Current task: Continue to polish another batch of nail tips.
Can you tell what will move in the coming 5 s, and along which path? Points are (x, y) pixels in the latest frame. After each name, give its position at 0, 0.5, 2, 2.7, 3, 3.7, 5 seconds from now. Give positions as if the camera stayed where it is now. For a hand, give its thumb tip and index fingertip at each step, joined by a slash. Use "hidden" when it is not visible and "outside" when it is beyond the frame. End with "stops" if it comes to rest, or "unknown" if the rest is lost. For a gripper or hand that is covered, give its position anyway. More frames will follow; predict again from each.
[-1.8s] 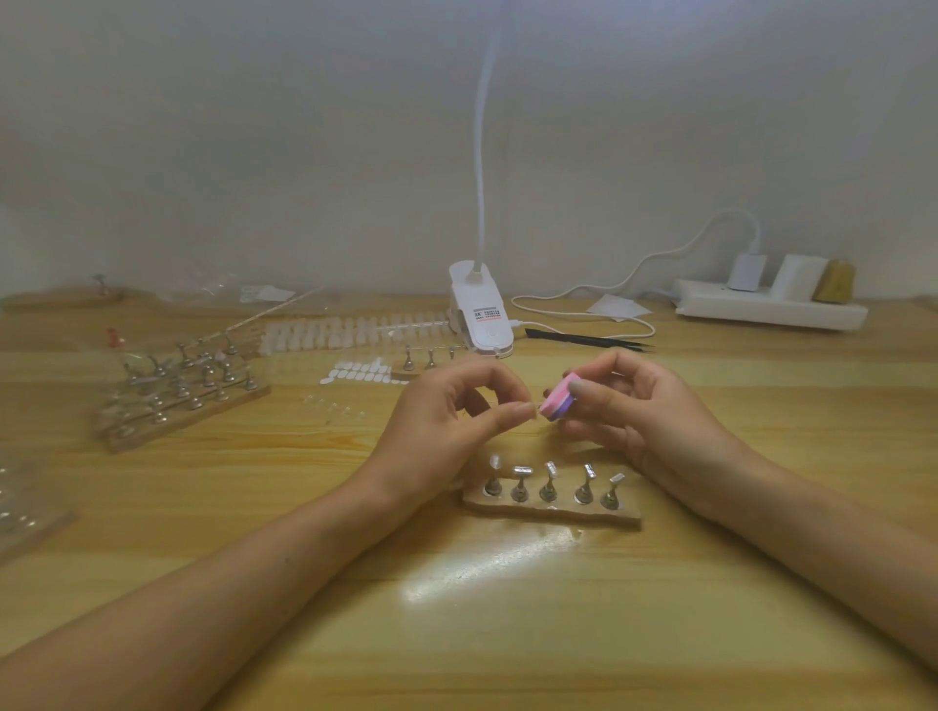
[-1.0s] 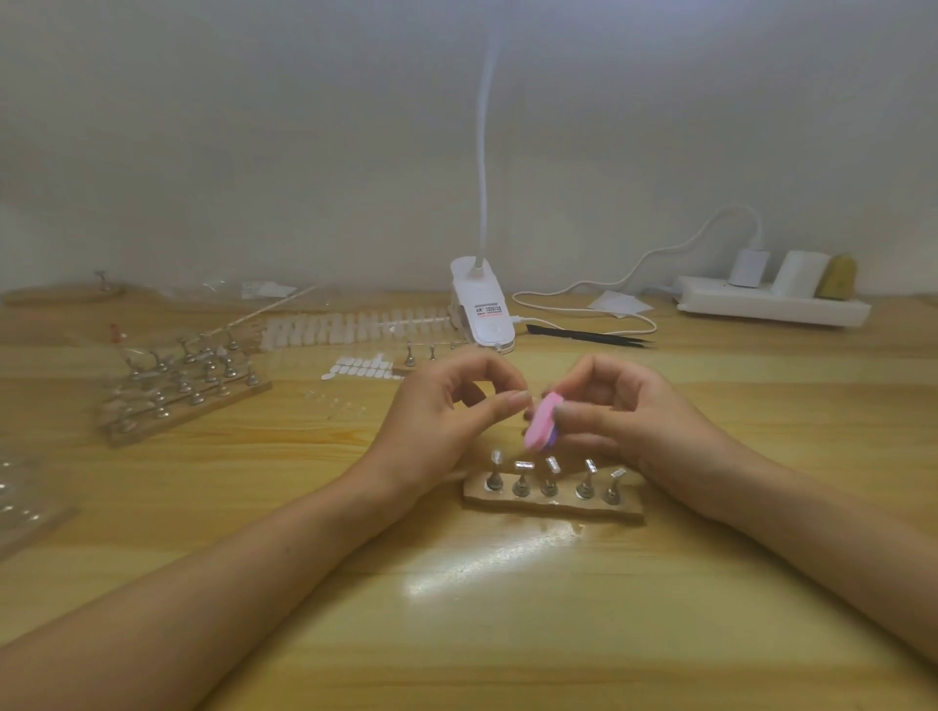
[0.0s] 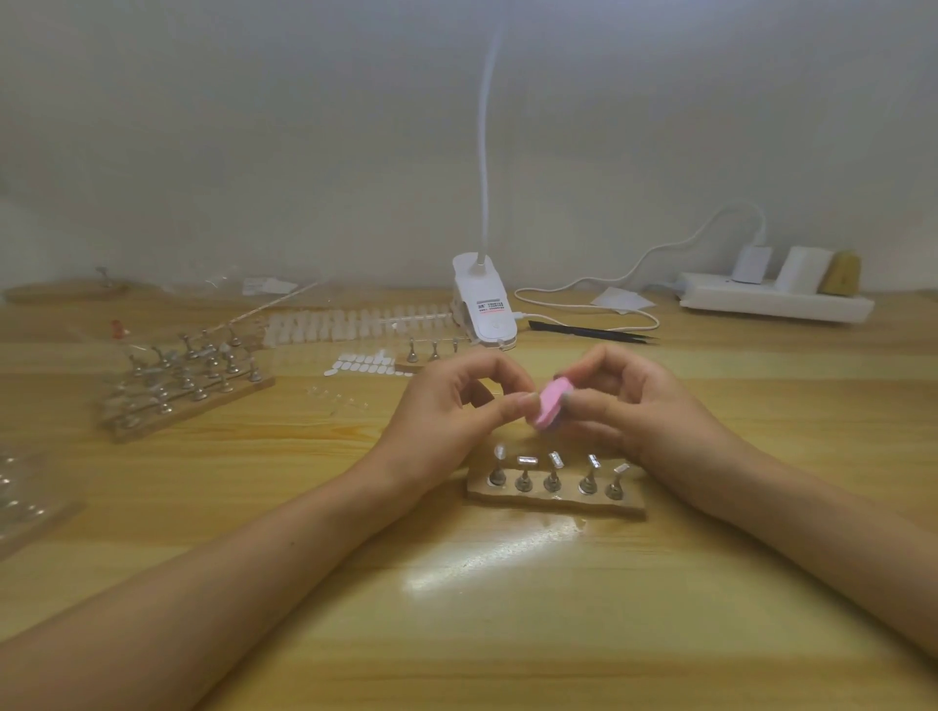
pink and purple nail buffer: (551, 403) (565, 379) (546, 420) (557, 401) (552, 410) (563, 397) (561, 395)
right hand: (559, 397)/(561, 385) (571, 381)/(571, 373) (554, 400)/(555, 395) (562, 384)/(565, 382) (560, 390)/(558, 388) (570, 379)/(555, 365) (570, 383)/(559, 371)

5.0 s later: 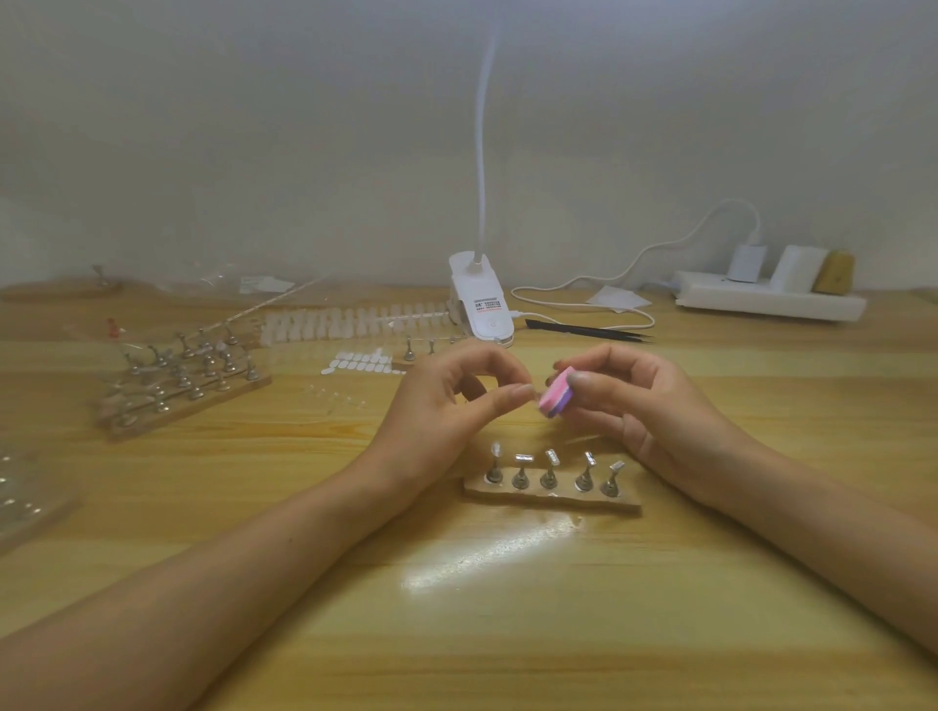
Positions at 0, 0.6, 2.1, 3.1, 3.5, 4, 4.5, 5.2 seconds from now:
pink and purple nail buffer: (557, 393) (550, 416) (567, 384) (557, 422) stops
clear nail tip: (536, 390) (539, 394) (561, 419) (539, 414) (563, 400) (554, 404) (527, 436) (520, 451)
left hand: (535, 390)/(532, 397) (538, 397)/(534, 404) (561, 422)/(554, 423) (551, 410)/(545, 424) (542, 476)/(533, 400) (533, 468)/(530, 414) (542, 463)/(526, 408) (537, 464)/(538, 393)
right hand: (566, 381)/(555, 370) (555, 393)/(542, 387) (582, 371)/(569, 358) (538, 433)/(534, 407) (556, 409)/(565, 388) (556, 419)/(559, 400) (536, 442)/(527, 430) (522, 464)/(516, 446)

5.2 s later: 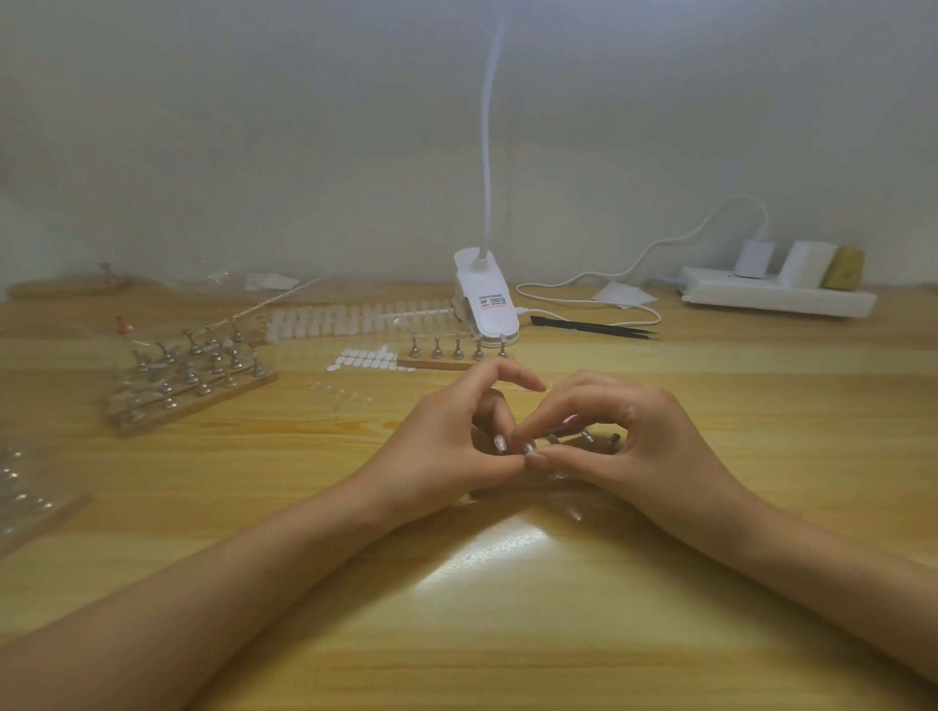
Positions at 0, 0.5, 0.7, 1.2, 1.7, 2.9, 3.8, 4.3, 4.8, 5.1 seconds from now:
strip of clear nail tips: hidden hidden hidden hidden (524, 385) (522, 416) (538, 396) (540, 408) (544, 392) (561, 396)
left hand: (543, 461)/(544, 390) (550, 462)/(551, 390) (549, 458)/(551, 391) (537, 469)/(545, 390) (495, 340)/(497, 332) (507, 415)/(499, 400) (520, 390)/(504, 389) (503, 391)/(493, 401) (512, 395)/(500, 392) (529, 392)/(501, 407)
right hand: (528, 460)/(522, 443) (585, 422)/(536, 421) (576, 435)/(529, 440) (589, 399)/(564, 374) (600, 388)/(567, 365) (577, 424)/(542, 390) (610, 389)/(559, 379) (583, 413)/(542, 415) (597, 382)/(572, 367) (607, 377)/(584, 361)

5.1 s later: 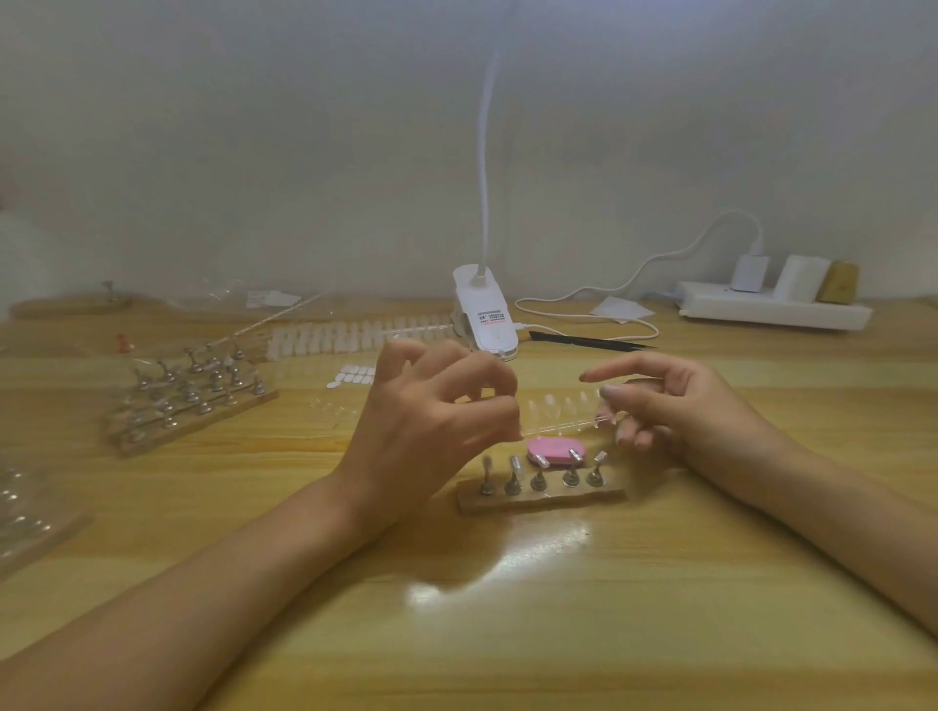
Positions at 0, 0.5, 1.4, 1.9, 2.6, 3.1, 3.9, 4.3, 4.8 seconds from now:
pink and purple nail buffer: (557, 452) (557, 452) (559, 451) (563, 446) (563, 406) (563, 404) (548, 430) (549, 433) (547, 439)
strip of clear nail tips: (560, 413) (540, 414) (539, 401) (539, 401) hidden hidden hidden hidden hidden
clear nail tip: hidden hidden (526, 413) (530, 433) (534, 423) stops
left hand: (527, 409)/(500, 424) (503, 384)/(493, 400) (524, 409)/(517, 414) (529, 434)/(522, 432) (529, 421)/(524, 422) stops
right hand: (605, 393)/(582, 377) (598, 401)/(581, 407) (556, 456)/(556, 443) (564, 453)/(550, 434) (571, 390)/(560, 389) (567, 398)/(570, 394) (556, 411)/(558, 405) stops

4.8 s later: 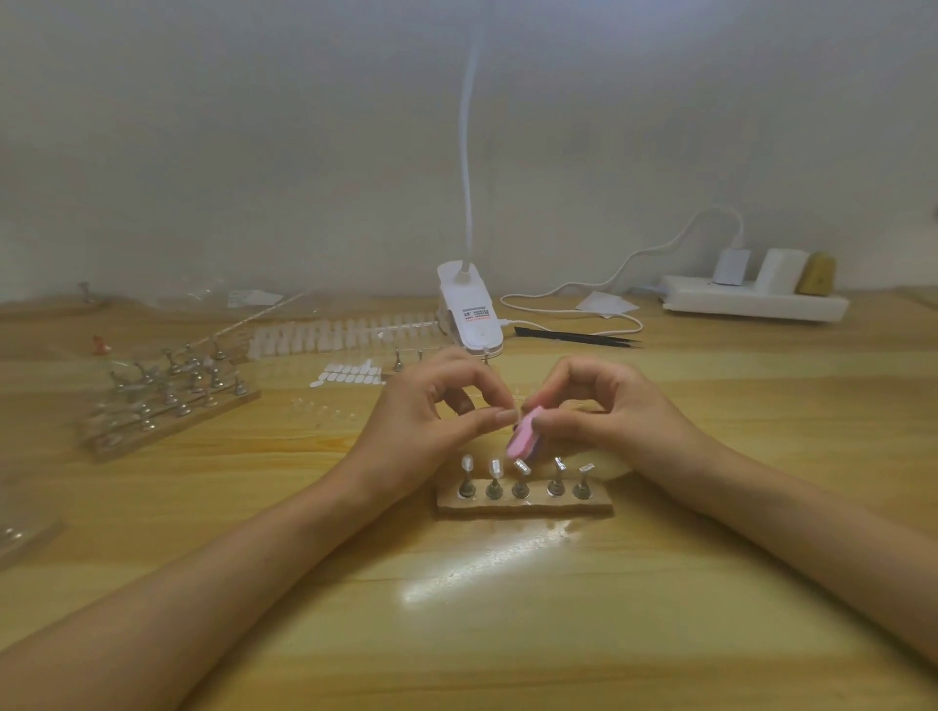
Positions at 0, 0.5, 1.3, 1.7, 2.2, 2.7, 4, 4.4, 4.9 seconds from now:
pink and purple nail buffer: (525, 434) (541, 413) (534, 429) (543, 410) (531, 435) (528, 440) (529, 437) (539, 419) (536, 433)
right hand: (537, 408)/(539, 404) (545, 391)/(544, 391) (536, 404)/(539, 402) (542, 389)/(543, 394) (538, 398)/(538, 400) (535, 404)/(534, 405) (537, 396)/(543, 402) (544, 386)/(547, 392) (533, 394)/(539, 402)

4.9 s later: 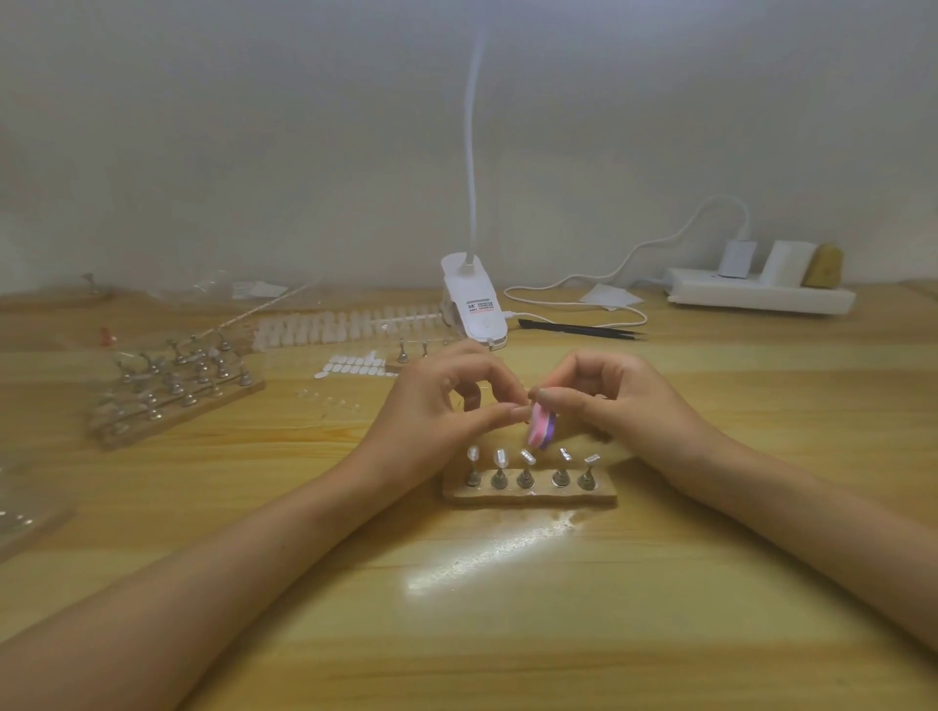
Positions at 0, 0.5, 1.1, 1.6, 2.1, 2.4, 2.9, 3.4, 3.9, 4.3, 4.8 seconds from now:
pink and purple nail buffer: (541, 424) (548, 409) (561, 384) (536, 414) (534, 412) (549, 387) (547, 387) (540, 400) (530, 419) (544, 398) (544, 403)
clear nail tip: (531, 408) (532, 412) (529, 403) (524, 394) stops
left hand: (530, 409)/(523, 410) (533, 412)/(526, 410) (528, 405)/(521, 404) (525, 398)/(519, 397) stops
right hand: (538, 384)/(543, 393) (545, 377)/(549, 387) (559, 366)/(562, 373) (545, 386)/(550, 387) (545, 387)/(552, 384) (557, 372)/(561, 370) (554, 374)/(565, 375) (548, 382)/(558, 383) (543, 392)/(552, 392) (552, 380)/(553, 382) (551, 379)/(560, 386)

